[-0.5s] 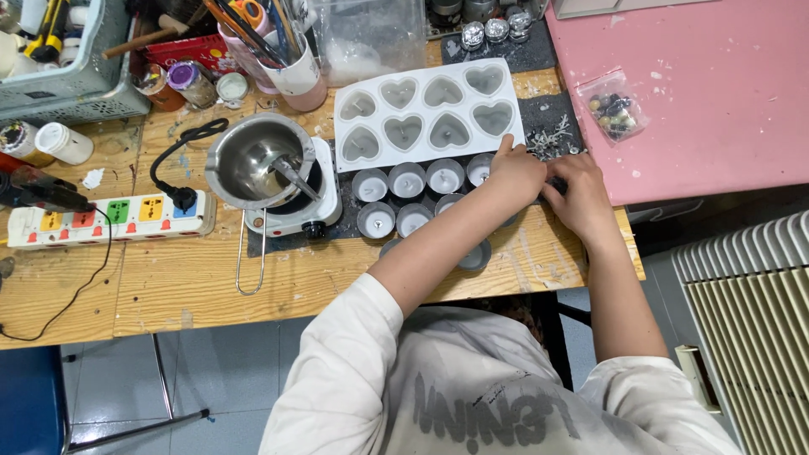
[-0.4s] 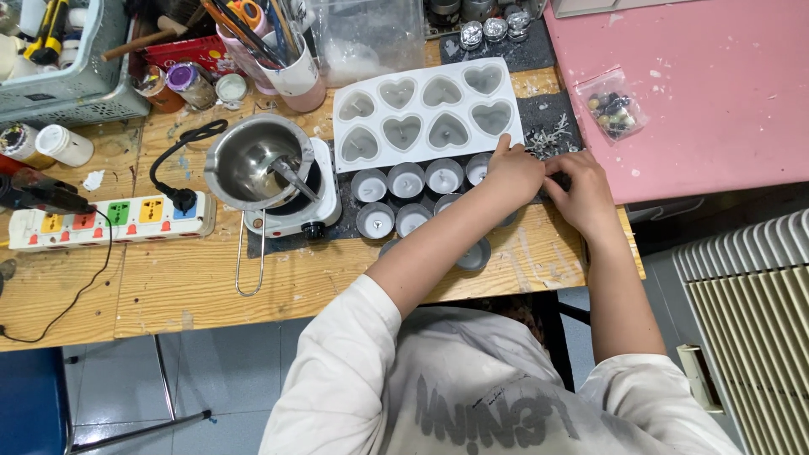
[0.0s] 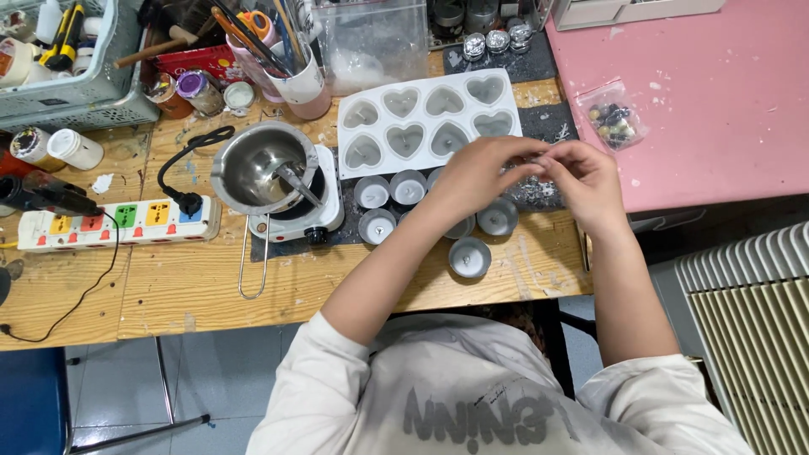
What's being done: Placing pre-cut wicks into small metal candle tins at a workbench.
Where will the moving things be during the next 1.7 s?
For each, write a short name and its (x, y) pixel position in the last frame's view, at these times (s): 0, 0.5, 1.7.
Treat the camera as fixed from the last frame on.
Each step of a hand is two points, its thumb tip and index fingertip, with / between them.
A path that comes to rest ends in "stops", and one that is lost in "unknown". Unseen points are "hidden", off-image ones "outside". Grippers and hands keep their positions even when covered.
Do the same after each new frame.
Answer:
small candle wick with metal tab: (538, 158) (464, 171) (451, 185)
left hand: (541, 178)/(547, 154) (463, 182)/(462, 164) (444, 194)/(445, 181)
right hand: (548, 160)/(546, 157) (479, 174)/(477, 169) (462, 190)/(460, 181)

